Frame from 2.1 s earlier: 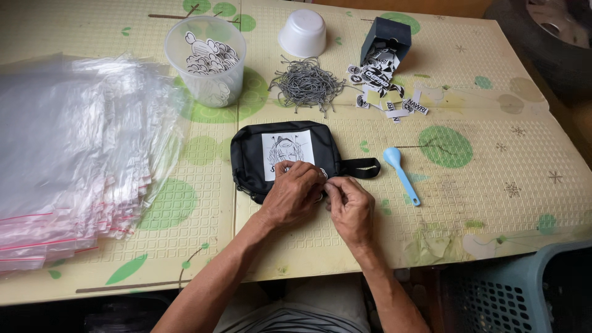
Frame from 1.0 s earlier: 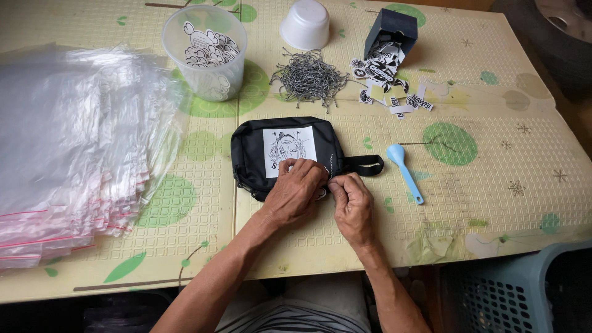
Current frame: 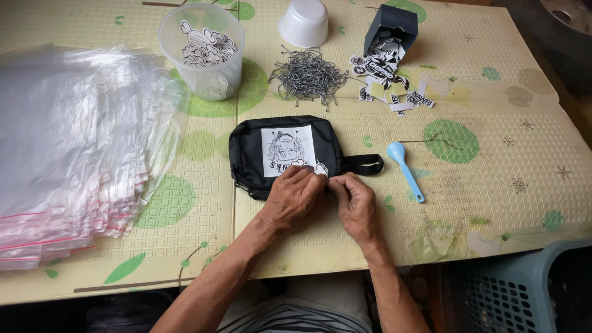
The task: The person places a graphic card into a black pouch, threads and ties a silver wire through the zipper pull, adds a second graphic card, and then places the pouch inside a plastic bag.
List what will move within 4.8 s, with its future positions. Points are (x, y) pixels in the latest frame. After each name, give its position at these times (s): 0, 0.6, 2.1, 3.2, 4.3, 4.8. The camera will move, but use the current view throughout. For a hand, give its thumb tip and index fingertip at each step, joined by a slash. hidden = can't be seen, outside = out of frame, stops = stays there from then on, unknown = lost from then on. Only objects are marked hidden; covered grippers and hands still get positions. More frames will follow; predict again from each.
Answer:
skull and crossbones tag: (313, 171) (315, 180) (316, 183) (300, 191) stops
thin silver tag string: (327, 179) (326, 179) (325, 188) (320, 192) stops
left hand: (318, 181)/(321, 184) (320, 187)/(316, 183) (318, 181)/(319, 178) (252, 176)/(242, 161) (250, 167)/(241, 160) (251, 166)/(240, 159)
right hand: (331, 180)/(326, 185) (335, 186)/(329, 186) (330, 194)/(332, 200) (338, 171)/(338, 161) (396, 79)/(390, 72) (392, 80)/(386, 78)

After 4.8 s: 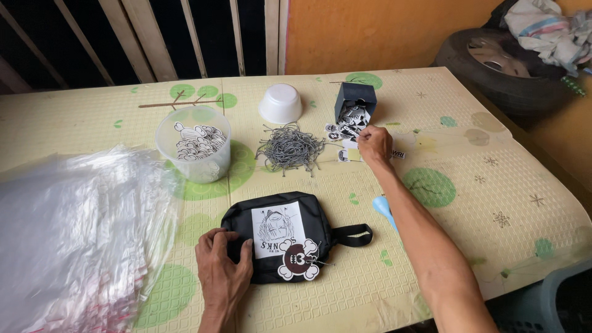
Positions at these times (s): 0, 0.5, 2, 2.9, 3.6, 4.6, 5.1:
black zip pouch: (276, 237) (274, 241) (268, 243) (270, 238) (273, 238) (281, 246) (320, 238)
skull and crossbones tag: (299, 259) (299, 259) (299, 259) (299, 259) (298, 260) (307, 264) (347, 259)
white illustrated thank-you card: (278, 229) (278, 229) (278, 229) (278, 229) (277, 228) (284, 232) (321, 227)
CHIPIND logo sticker: (352, 132) (283, 228) (263, 245) (261, 241) (259, 241) (263, 252) (305, 244)
thin silver tag string: (316, 257) (316, 257) hidden hidden (315, 261) (326, 270) (344, 268)
left hand: (248, 244)/(237, 238) (252, 244)/(242, 234) (241, 245)/(242, 236) (244, 248)/(245, 234) (236, 245)/(232, 228) (189, 253)/(178, 235) (4, 321)/outside
right hand: (364, 141)/(358, 140) (297, 216)/(282, 209) (283, 227)/(276, 226) (277, 222)/(272, 222) (315, 216)/(317, 207) (328, 241)/(324, 229) (364, 234)/(358, 222)

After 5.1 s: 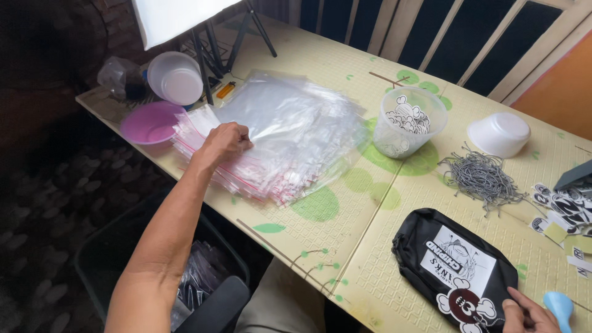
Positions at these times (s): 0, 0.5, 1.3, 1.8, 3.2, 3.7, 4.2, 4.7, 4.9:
black zip pouch: (454, 266) (455, 266) (472, 274) (462, 274) (445, 247) (419, 229) (386, 209) (376, 192) (395, 206)
skull and crossbones tag: (466, 307) (467, 307) (484, 313) (480, 321) (454, 282) (419, 261) (385, 251) (365, 211) (385, 227)
white illustrated thank-you card: (458, 261) (460, 261) (476, 269) (469, 271) (446, 240) (425, 227) (392, 200) (378, 185) (397, 199)
CHIPIND logo sticker: (444, 256) (446, 256) (461, 262) (454, 267) (431, 237) (411, 223) (380, 196) (370, 180) (390, 195)
clear zip plastic bag: (264, 134) (304, 155) (351, 190) (364, 196) (370, 192) (370, 194) (367, 195) (367, 188) (385, 201)
thin silver tag string: (464, 309) (485, 326) (504, 331) outside (477, 296) (434, 278) hidden hidden hidden
left hand: (247, 145)/(242, 147) (320, 148)/(316, 160) (390, 215)/(384, 210) (380, 215)/(394, 203) (392, 227)/(423, 204) (394, 227)/(414, 204) (397, 227)/(412, 210) (407, 233)/(417, 215) (431, 252)/(441, 237)
right hand: (511, 302)/(513, 287) (515, 303)/(519, 290) (539, 315)/(537, 299) (530, 312)/(537, 298) (503, 274)/(509, 260) (466, 259)/(473, 250) (429, 242)/(434, 230) (440, 211)/(405, 213) (470, 229)/(431, 232)

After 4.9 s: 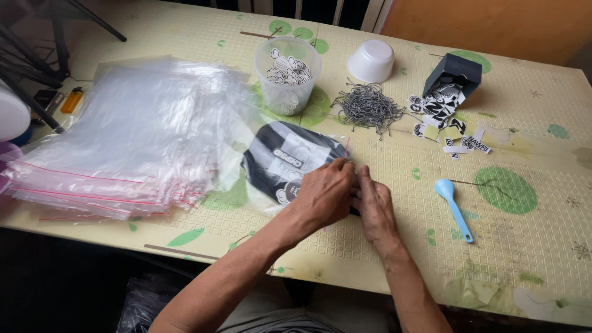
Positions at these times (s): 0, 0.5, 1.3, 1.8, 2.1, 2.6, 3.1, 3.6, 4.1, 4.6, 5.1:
black zip pouch: (296, 166) (307, 171) (292, 163) (289, 158) (290, 159) (296, 165) (296, 164) (294, 162) (296, 165) (315, 182) (314, 179)
skull and crossbones tag: (291, 191) (309, 198) (293, 189) (290, 185) (291, 187) (300, 189) (300, 190) (295, 188) (299, 191) (326, 212) hidden
white illustrated thank-you card: (296, 159) (308, 164) (293, 157) (291, 153) (292, 154) (296, 158) (296, 159) (294, 156) (296, 159) (313, 175) (315, 172)
CHIPIND logo sticker: (288, 158) (298, 163) (282, 155) (278, 152) (278, 153) (283, 157) (283, 159) (281, 156) (282, 158) (300, 175) (302, 174)
clear zip plastic bag: (289, 165) (309, 173) (310, 173) (305, 167) (305, 168) (312, 175) (311, 175) (309, 171) (308, 170) (320, 184) (321, 183)
left hand: (343, 195)/(346, 178) (377, 209)/(382, 182) (243, 153)/(239, 155) (241, 155)/(238, 151) (240, 152)/(237, 149) (251, 159)/(247, 147) (248, 161)/(247, 150) (247, 162)/(246, 150) (248, 162)/(246, 151) (270, 185)/(262, 168) (373, 211)/(365, 179)
right hand: (362, 162)/(336, 177) (395, 160)/(360, 183) (383, 160)/(348, 181) (344, 154)/(328, 162) (315, 166)/(321, 167) (350, 177)/(352, 168) (345, 172)/(346, 189) (325, 154)/(330, 157) (324, 165)/(333, 163) (356, 178)/(359, 171) (368, 175)/(397, 150)

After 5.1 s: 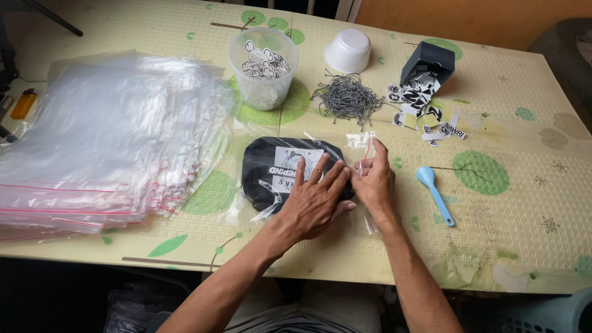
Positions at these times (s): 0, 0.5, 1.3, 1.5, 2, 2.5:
left hand: (357, 205)/(347, 173) (352, 205)/(352, 172) (362, 134)/(360, 133) (358, 132)/(357, 134) (367, 129)/(362, 133) (366, 130)/(360, 136)
right hand: (350, 169)/(377, 142) (357, 167)/(368, 150) (370, 138)/(368, 139) stops

